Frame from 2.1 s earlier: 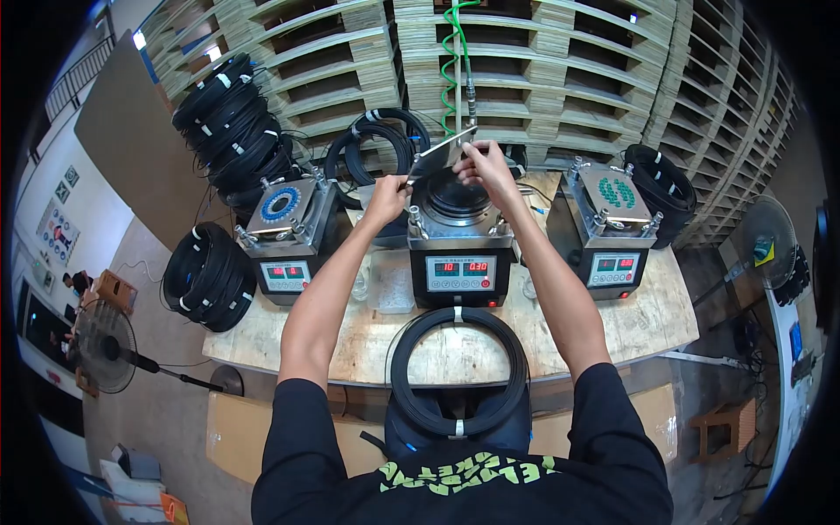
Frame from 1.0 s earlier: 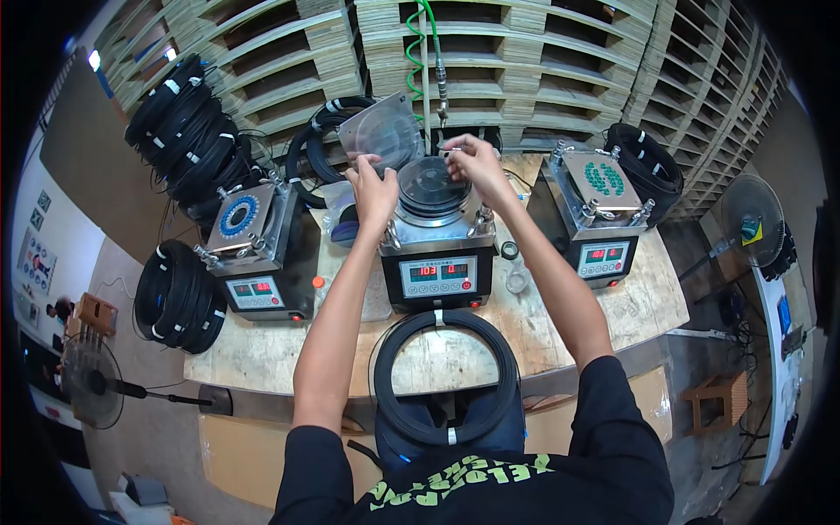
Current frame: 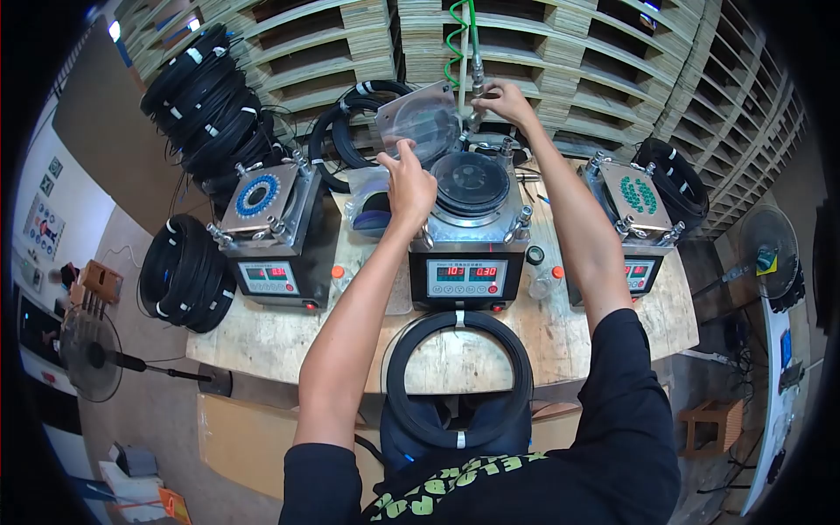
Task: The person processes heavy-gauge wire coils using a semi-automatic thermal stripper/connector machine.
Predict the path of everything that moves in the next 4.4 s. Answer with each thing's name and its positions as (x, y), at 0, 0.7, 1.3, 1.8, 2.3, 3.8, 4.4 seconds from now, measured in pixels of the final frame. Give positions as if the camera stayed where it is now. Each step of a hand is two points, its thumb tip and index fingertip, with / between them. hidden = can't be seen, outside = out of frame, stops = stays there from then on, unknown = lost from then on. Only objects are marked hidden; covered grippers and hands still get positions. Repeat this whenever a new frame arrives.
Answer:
metal air blow gun on green hose: (479, 92) (511, 142) (508, 139) (507, 86) (548, 147) (561, 146) (590, 157)
round dark polishing disc: (470, 179) (470, 179) (470, 179) (470, 179) (480, 180) (444, 135) (475, 183)
left hand: (417, 173)/(408, 145) (414, 163)/(405, 155) (404, 164)/(396, 152) (405, 166)/(394, 148) (468, 206)/(468, 178) (424, 144)/(426, 119) (462, 171)/(462, 157)
right hand: (474, 102)/(477, 89) (478, 134)/(477, 114) (476, 142)/(468, 127) (469, 88)/(465, 66) (511, 134)/(512, 115) (495, 116)/(499, 108) (538, 134)/(550, 126)

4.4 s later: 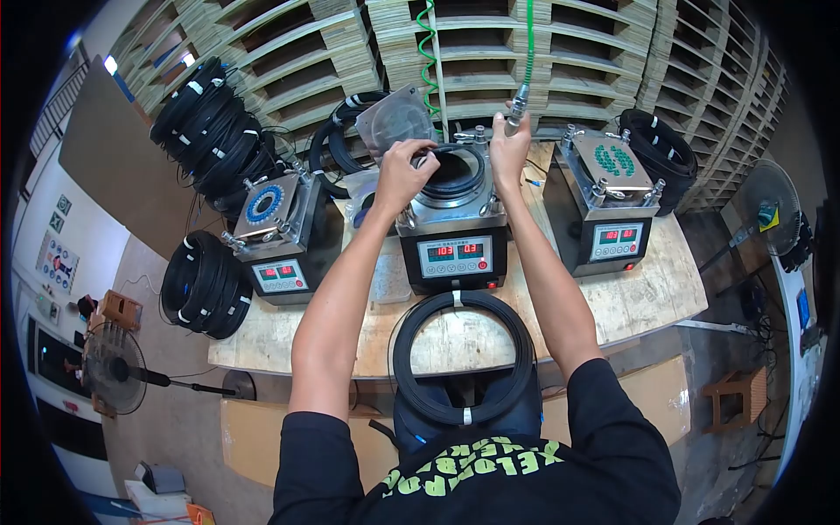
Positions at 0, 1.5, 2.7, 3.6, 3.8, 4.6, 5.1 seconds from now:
metal air blow gun on green hose: (514, 115) (459, 107) (417, 106) stops
clear bottle with orange cap: (525, 257) (525, 257) (487, 159) (453, 159) (427, 166) (532, 239) (529, 267)
left hand: (432, 157)/(432, 146) (393, 159)/(376, 137) (394, 162)/(378, 138) (393, 162)/(378, 133) (392, 162)/(377, 133) (391, 162)/(357, 143) (394, 168)/(383, 169)
right hand: (496, 115)/(508, 106) (471, 105)/(470, 102) (511, 163)/(498, 141) (467, 148)/(462, 146) (438, 153)/(433, 150) (518, 244)/(536, 229) (527, 255)/(535, 222)

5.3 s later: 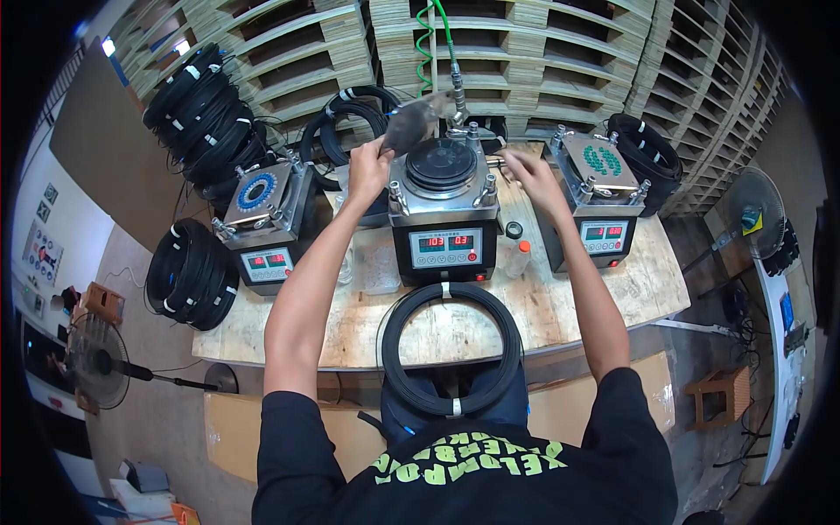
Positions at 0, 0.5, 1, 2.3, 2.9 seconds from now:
square metal fixture plate with green connectors: (415, 122) (440, 139) (441, 155) (441, 163) (440, 164)
left hand: (392, 149)/(392, 139) (417, 170)/(405, 118) (398, 150)/(390, 143) (435, 150)/(417, 122) (411, 146)/(401, 126)
right hand: (505, 159)/(502, 152) (470, 135)/(474, 126) (474, 156)/(476, 141) (448, 139)/(461, 123) (455, 136)/(464, 119)

